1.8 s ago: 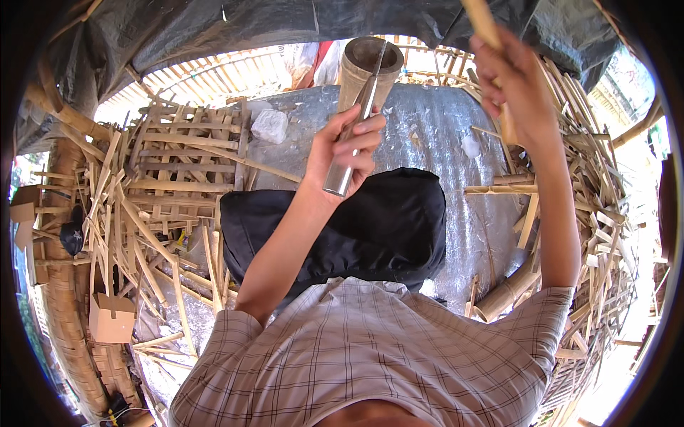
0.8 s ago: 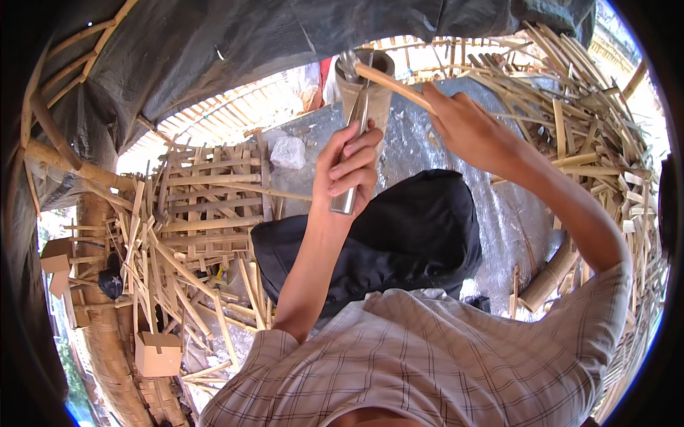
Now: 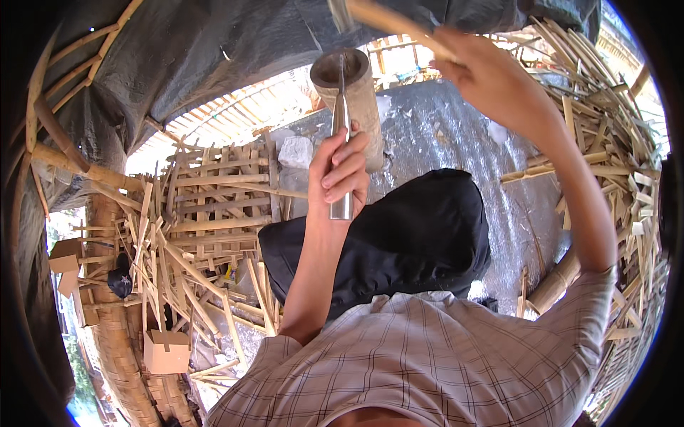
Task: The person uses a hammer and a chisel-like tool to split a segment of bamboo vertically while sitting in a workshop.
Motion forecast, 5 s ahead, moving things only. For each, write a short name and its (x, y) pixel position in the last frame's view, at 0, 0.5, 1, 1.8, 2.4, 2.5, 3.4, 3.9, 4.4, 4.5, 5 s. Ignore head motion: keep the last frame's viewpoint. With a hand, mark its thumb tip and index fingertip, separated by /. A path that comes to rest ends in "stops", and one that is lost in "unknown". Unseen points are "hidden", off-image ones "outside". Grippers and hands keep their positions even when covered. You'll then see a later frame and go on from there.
wooden-handled claw hammer: (393, 23) (444, 23) (400, 67) (409, 55) (331, 80) (336, 89) outside (340, 86) (393, 41) (362, 84) (365, 35)
steel chisel-like knife: (341, 130) (357, 124) (366, 127) (289, 96) (269, 110) (271, 112) (293, 99) (302, 111) (304, 97) (300, 97) (289, 99)
thick hollow bamboo segment: (358, 107) (369, 104) (381, 105) (357, 109) (330, 117) (329, 118) (347, 110) (354, 118) (352, 110) (352, 112) (339, 110)
left hand: (338, 130)/(360, 124) (356, 125)/(371, 121) (363, 134)/(382, 131) (288, 113)/(288, 103) (269, 130)/(258, 123) (263, 142)/(261, 125) (293, 123)/(282, 104) (295, 134)/(286, 115) (294, 123)/(285, 108) (290, 120)/(282, 101) (280, 121)/(270, 112)
right hand: (436, 61)/(432, 39) (430, 51)/(431, 36) (433, 93)/(437, 84) (428, 97)/(437, 107) (350, 92)/(367, 105) (356, 103)/(371, 119) (396, 52)/(409, 56) (372, 109)/(386, 100) (398, 100)/(414, 100) (392, 116)/(409, 115) (380, 73)/(395, 71)

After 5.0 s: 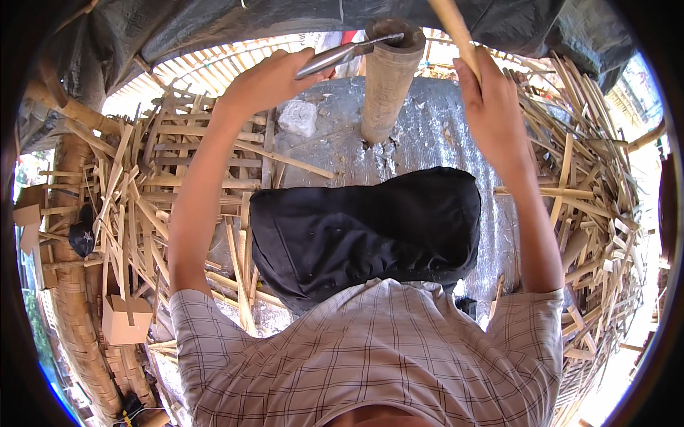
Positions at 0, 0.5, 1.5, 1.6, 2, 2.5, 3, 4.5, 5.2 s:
wooden-handled claw hammer: (454, 27) (418, 56) (439, 47) (428, 29) (451, 12) outside (416, 25) (382, 9) (438, 7)
steel chisel-like knife: (335, 57) (346, 57) (347, 59) (338, 61) (334, 60) (328, 60) (327, 62) (324, 68) (339, 69)
left hand: (319, 78)/(306, 65) (329, 81)/(319, 67) (316, 84)/(311, 71) (311, 81)/(305, 70) (312, 84)/(305, 75) (305, 86)/(301, 76) (302, 88)/(297, 78) (290, 91)/(286, 83) (303, 98)/(298, 87)
right hand: (458, 67)/(468, 71) (432, 94)/(442, 92) (457, 85)/(469, 84) (459, 66)/(471, 65) (456, 59)/(463, 65) (452, 44)/(463, 55) (443, 57)/(454, 55) (415, 78)/(420, 61) (454, 47)/(464, 53)

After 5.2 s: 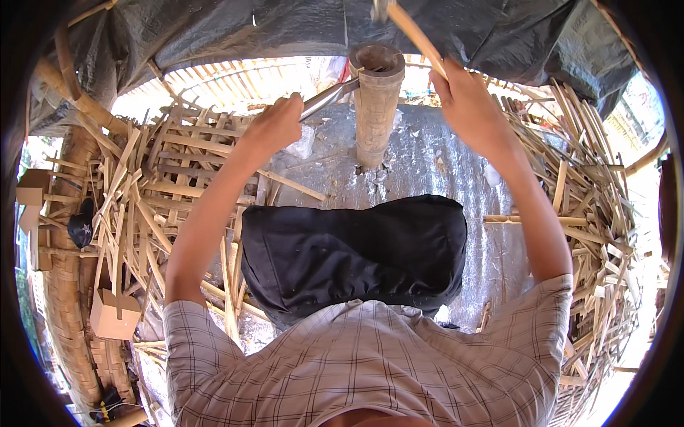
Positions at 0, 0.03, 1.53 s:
wooden-handled claw hammer: (415, 36) (417, 49) (466, 188)
steel chisel-like knife: (327, 97) (330, 97) (346, 126)
thick hollow bamboo segment: (375, 109) (377, 109) (394, 120)
left hand: (292, 123)/(288, 112) (293, 123)/(290, 112) (345, 158)/(340, 149)
right hand: (429, 75)/(441, 81) (433, 80)/(445, 88) (469, 204)/(471, 207)

